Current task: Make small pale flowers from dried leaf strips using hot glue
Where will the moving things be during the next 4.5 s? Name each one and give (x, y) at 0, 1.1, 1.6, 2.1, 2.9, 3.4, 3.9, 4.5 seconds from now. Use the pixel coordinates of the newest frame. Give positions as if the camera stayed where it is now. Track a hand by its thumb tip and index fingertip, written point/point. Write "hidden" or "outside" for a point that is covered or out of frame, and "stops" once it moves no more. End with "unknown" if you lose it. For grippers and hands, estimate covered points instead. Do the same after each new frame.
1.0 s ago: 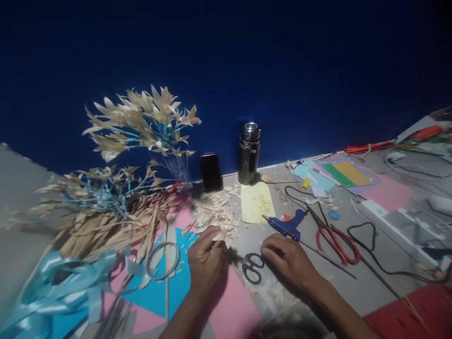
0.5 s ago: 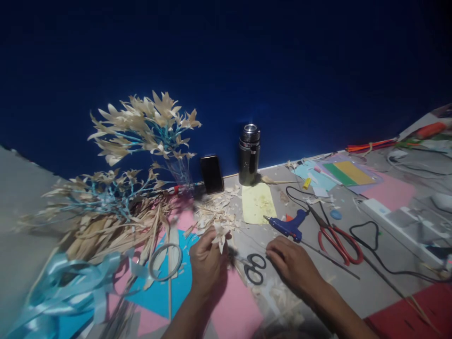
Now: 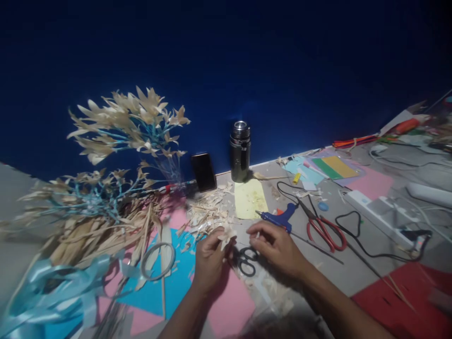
small pale dried-leaf flower: (226, 238) (234, 239) (231, 239) (234, 243) (234, 245) (193, 230) (191, 227) (190, 228)
left hand: (232, 237)/(232, 248) (229, 238)/(232, 242) (233, 240)/(235, 251) (240, 246)/(240, 255) (240, 247)/(239, 255) (203, 232)/(200, 237) (200, 227)/(200, 235) (199, 228)/(198, 241)
right hand: (252, 241)/(247, 237) (250, 233)/(247, 234) (249, 240)/(244, 235) (257, 237)/(255, 240) (309, 227)/(308, 233) (237, 191)/(236, 194) (228, 190)/(229, 188) unknown

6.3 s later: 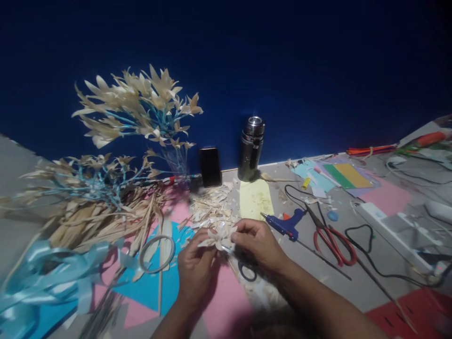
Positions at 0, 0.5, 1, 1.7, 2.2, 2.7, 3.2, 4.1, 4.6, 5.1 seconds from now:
small pale dried-leaf flower: (220, 239) (217, 235) (221, 237) (223, 241) (226, 245) (222, 243) (224, 244) (226, 250) (225, 243) (225, 247)
left hand: (223, 244)/(215, 242) (219, 238)/(219, 237) (227, 244)/(226, 246) (223, 243)/(221, 247) (222, 244)/(227, 249) (220, 244)/(222, 246) (218, 244)/(220, 249) (228, 251)/(227, 252) (227, 247)/(226, 248) (228, 241)/(217, 242)
right hand: (230, 236)/(235, 239) (231, 230)/(231, 242) (229, 234)/(232, 238) (228, 249)/(233, 240) (227, 248)/(235, 241) (228, 245)/(230, 237) (227, 244)/(228, 243) (233, 235)/(235, 240) (231, 252)/(234, 258) (229, 258)/(230, 259)

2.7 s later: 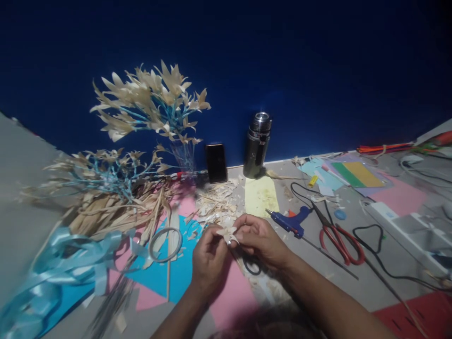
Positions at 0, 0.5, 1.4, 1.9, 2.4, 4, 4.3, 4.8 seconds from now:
small pale dried-leaf flower: (228, 235) (230, 236) (232, 242) (230, 236) (230, 240) (246, 203) (253, 203) (254, 204)
left hand: (226, 237)/(228, 239) (223, 236)/(226, 241) (233, 243)/(233, 244) (233, 240)/(231, 241) (234, 233)/(223, 235) (250, 198)/(243, 200) (257, 197)/(248, 201) (258, 198)/(247, 202)
right hand: (234, 237)/(235, 230) (233, 236)/(234, 236) (238, 228)/(240, 233) (236, 246)/(239, 251) (234, 251)/(236, 252) (297, 219)/(291, 217) (289, 228)/(288, 227) (289, 228)/(292, 231)

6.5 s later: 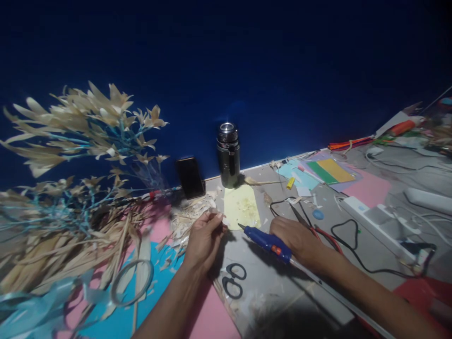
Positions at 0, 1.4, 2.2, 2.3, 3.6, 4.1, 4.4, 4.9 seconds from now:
small pale dried-leaf flower: (223, 220) (223, 220) (248, 241) (253, 243) (260, 254) (261, 261) (261, 259) (260, 254)
blue hot glue gun: (268, 243) (263, 248) (273, 261) stops
left hand: (226, 214)/(219, 216) (234, 219)/(227, 222) (242, 240)/(251, 243) (244, 242)/(255, 246) (252, 250)/(258, 257) (256, 262)/(253, 282) (257, 257)/(252, 276) (255, 255)/(255, 271)
right hand: (272, 243)/(275, 248) (275, 245)/(261, 238) (256, 231)/(255, 235) (258, 225)/(258, 228) (258, 245)/(259, 246) (261, 259)/(260, 257) (261, 255)/(259, 254) (261, 252)/(257, 251)

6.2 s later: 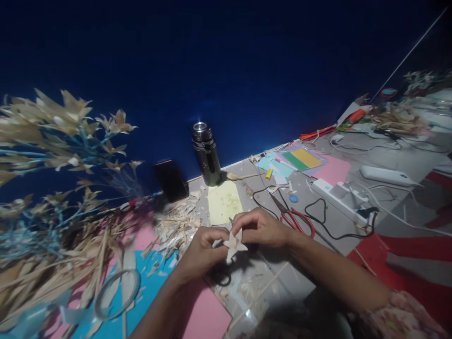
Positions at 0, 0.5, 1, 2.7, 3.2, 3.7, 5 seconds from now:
small pale dried-leaf flower: (235, 244) (230, 231) (228, 224) hidden hidden (198, 244) hidden
left hand: (235, 251)/(236, 254) (224, 238)/(231, 242) (221, 228)/(226, 228) unknown
right hand: (235, 242)/(231, 241) (234, 229)/(238, 229) (233, 219)/(238, 224) (241, 201)/(239, 206) (236, 208)/(238, 212) (241, 204)/(240, 208) (238, 206)/(241, 210)

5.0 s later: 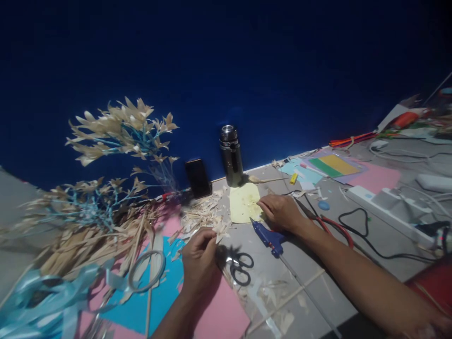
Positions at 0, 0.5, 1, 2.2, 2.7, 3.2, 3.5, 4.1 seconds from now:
small pale dried-leaf flower: hidden hidden (220, 237) (217, 238) (221, 237) (229, 238) (240, 243) (245, 232)
right hand: (259, 203)/(263, 209) (260, 203)/(264, 209) (260, 203)/(265, 209) (255, 213)/(258, 219) (253, 215)/(255, 223) (246, 227)/(243, 228) (239, 239)/(239, 240) (243, 232)/(247, 234)

